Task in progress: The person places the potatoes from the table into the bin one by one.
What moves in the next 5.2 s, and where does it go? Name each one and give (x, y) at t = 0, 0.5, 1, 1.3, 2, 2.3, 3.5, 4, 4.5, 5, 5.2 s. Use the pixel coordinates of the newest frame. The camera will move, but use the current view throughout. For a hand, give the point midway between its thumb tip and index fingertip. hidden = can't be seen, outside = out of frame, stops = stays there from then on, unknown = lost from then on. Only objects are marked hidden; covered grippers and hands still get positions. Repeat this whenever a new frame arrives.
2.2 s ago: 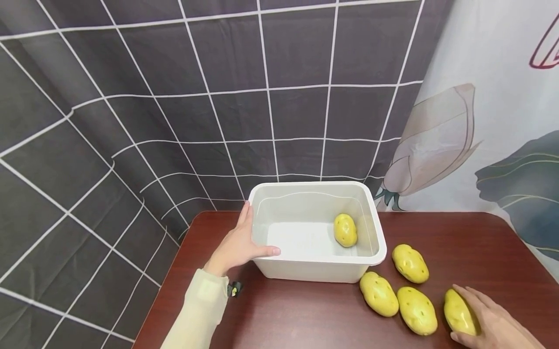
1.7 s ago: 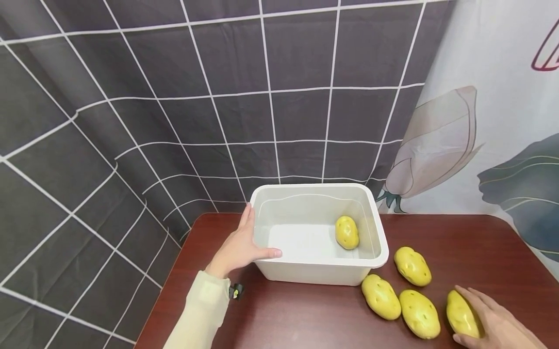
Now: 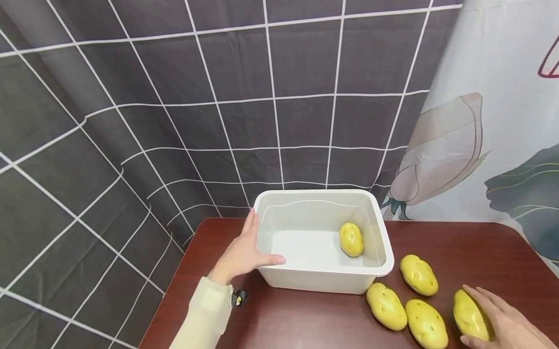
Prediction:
yellow potato: (471, 316) (466, 310) (464, 305) (461, 300) (459, 292) (458, 289) (449, 273) (444, 268) (442, 264) (438, 259) (435, 256)
right hand: (467, 314) (464, 309) (461, 302) (458, 300) (457, 291) (455, 289) (447, 274) (441, 270) (439, 267) (436, 262) (434, 257)

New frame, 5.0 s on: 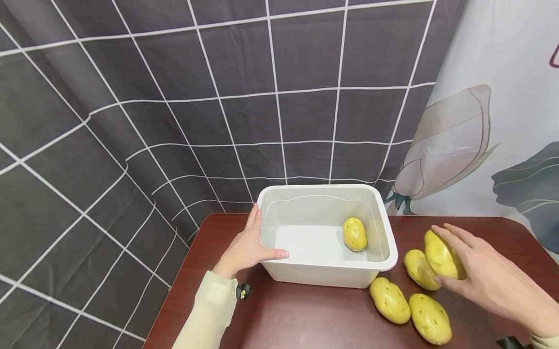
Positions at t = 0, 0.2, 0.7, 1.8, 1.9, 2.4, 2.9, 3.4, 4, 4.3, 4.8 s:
yellow potato: (443, 255) (440, 251) (434, 248) (419, 235) (418, 234) (410, 231) (401, 227) (392, 224) (381, 221) (376, 222) (368, 223)
right hand: (440, 257) (438, 253) (432, 249) (415, 236) (415, 236) (408, 231) (398, 229) (388, 222) (377, 220) (372, 221) (364, 224)

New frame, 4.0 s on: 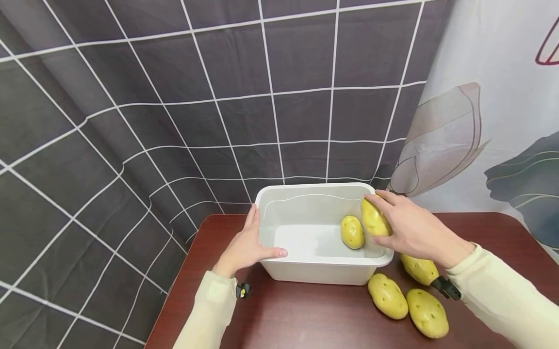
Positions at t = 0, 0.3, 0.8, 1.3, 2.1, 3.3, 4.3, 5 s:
yellow potato: (376, 218) (371, 219) (363, 221) (358, 221) (360, 225) (358, 256) stops
right hand: (373, 217) (368, 219) (360, 221) (355, 221) (355, 225) (372, 221) (400, 235) (415, 262)

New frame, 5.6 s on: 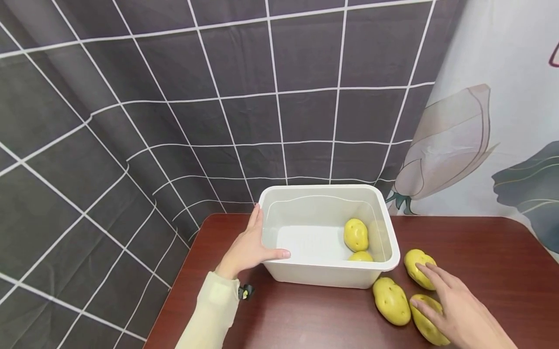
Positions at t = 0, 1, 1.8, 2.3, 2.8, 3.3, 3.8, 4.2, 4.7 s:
right hand: (421, 287) (424, 313) (423, 314) (424, 312) (426, 311) (428, 311) stops

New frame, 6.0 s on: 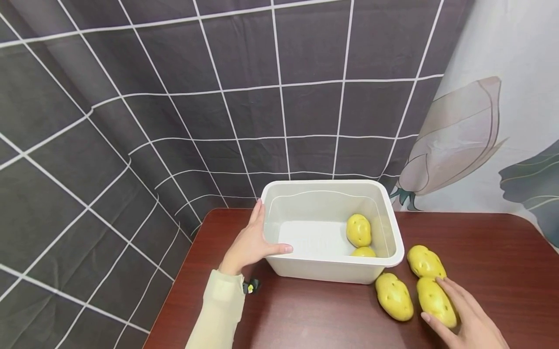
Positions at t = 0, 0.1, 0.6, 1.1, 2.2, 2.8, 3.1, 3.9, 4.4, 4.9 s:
yellow potato with brown spots: (437, 302) (437, 302) (437, 298) (439, 292) (440, 285) (441, 278) (443, 272) (441, 263) (437, 254) (432, 250)
right hand: (436, 296) (437, 296) (436, 293) (437, 286) (438, 278) (436, 272) (438, 267) (438, 258) (434, 251) (430, 246)

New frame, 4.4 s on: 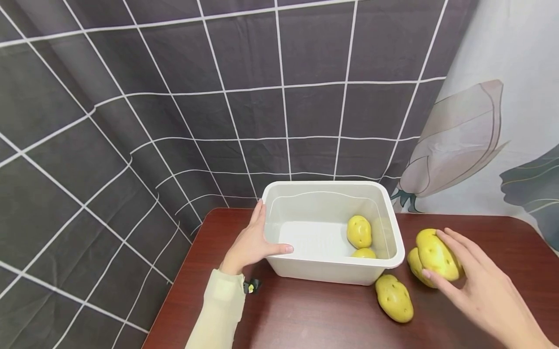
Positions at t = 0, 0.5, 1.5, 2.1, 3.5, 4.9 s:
yellow potato with brown spots: (438, 256) (433, 252) (426, 246) (420, 241) (404, 236) (382, 233)
right hand: (435, 252) (431, 248) (422, 243) (415, 240) (398, 235) (378, 231)

